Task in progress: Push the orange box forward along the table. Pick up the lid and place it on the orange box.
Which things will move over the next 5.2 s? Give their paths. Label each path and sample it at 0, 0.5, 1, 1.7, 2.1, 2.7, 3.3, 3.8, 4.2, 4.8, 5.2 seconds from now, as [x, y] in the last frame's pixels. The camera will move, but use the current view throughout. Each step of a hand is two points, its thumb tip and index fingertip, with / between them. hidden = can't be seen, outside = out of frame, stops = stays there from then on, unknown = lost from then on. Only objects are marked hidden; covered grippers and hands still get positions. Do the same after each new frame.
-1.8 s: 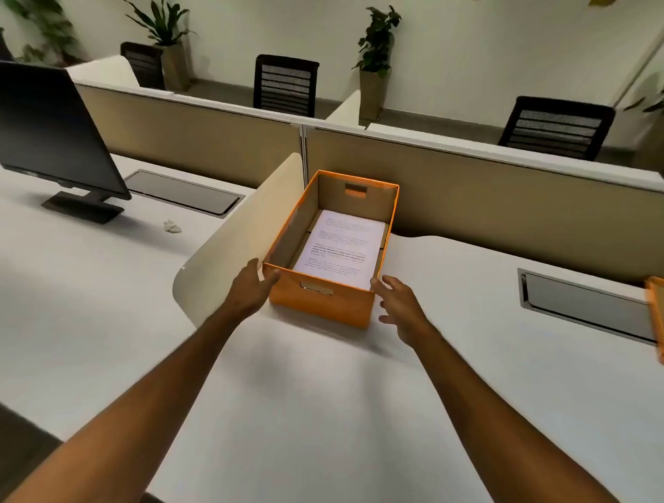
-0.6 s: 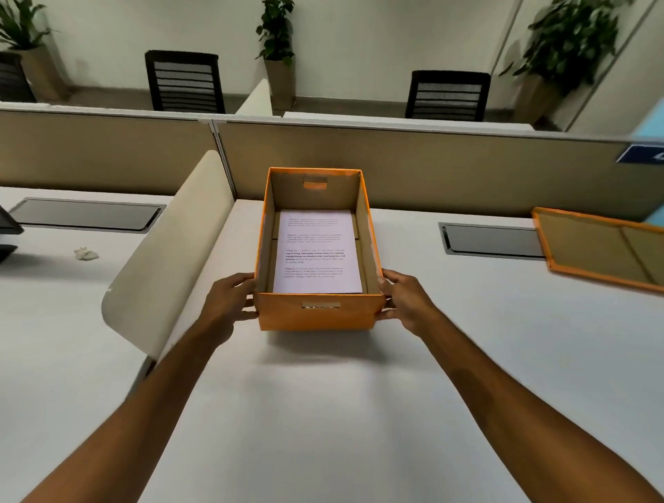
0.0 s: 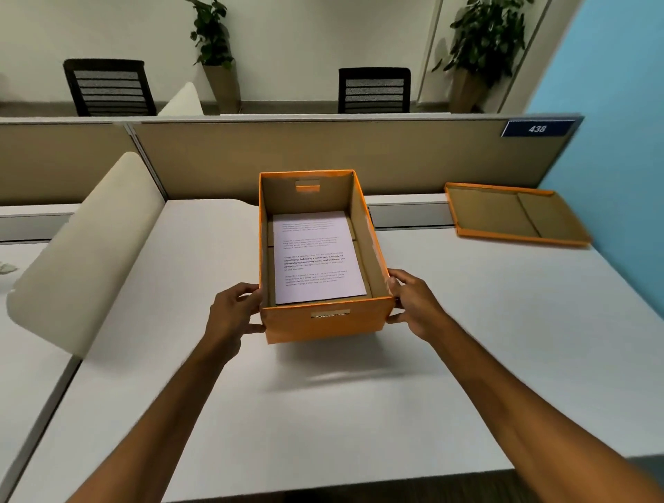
orange cardboard box: [320, 258] [383, 283] [409, 309] [409, 322] [354, 322] stops
left hand: [262, 287]/[266, 290] [365, 332]/[364, 332] [411, 367]/[404, 363] [417, 393]/[403, 383] [429, 386]/[398, 367] [564, 365]/[556, 342] [634, 321]/[626, 303] [594, 277]/[576, 264] [528, 238]/[499, 233] [471, 223]/[459, 224] [468, 219]/[462, 214]
right hand: [392, 278]/[384, 270] [502, 308]/[483, 307] [550, 352]/[534, 341] [563, 379]/[547, 365] [569, 377]/[552, 368] [626, 365]/[614, 354] outside [661, 276]/[651, 271] [611, 244]/[607, 240] [587, 240]/[586, 242] [595, 238]/[591, 229]

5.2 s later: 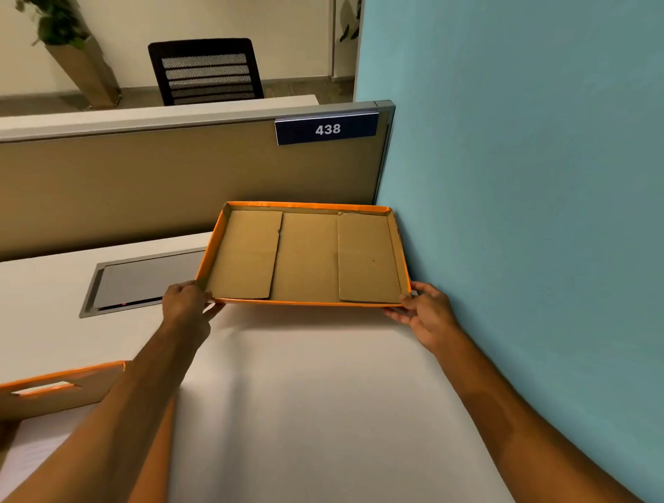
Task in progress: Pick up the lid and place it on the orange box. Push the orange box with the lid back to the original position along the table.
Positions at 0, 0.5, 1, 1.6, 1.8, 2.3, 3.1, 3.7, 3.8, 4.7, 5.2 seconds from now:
orange box lid: [307, 255] [291, 289] [212, 393] outside outside outside outside outside outside outside outside
left hand: [204, 295]/[204, 284] [309, 380]/[305, 354] outside/[240, 482] unknown
right hand: [400, 303]/[401, 284] [395, 387]/[405, 340] outside/[418, 462] outside outside unknown

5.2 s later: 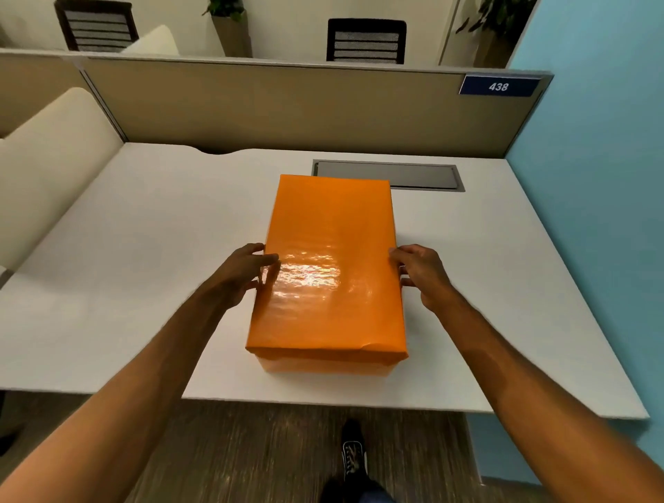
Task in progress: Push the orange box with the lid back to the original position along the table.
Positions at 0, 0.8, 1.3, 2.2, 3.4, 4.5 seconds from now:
orange cardboard box: [326, 363] [326, 363] [326, 363] [326, 363] [235, 284] [76, 202]
orange box lid: [331, 263] [331, 272] [331, 271] [332, 269] [240, 189] [105, 148]
left hand: [277, 254]/[270, 246] [287, 192]/[285, 203] [288, 195]/[279, 206] [291, 217]/[276, 217] [168, 170]/[169, 180] [58, 136]/[62, 132]
right hand: [391, 247]/[391, 250] [386, 192]/[384, 209] [384, 193]/[384, 209] [380, 209]/[391, 208] [296, 170]/[296, 158] [145, 134]/[152, 131]

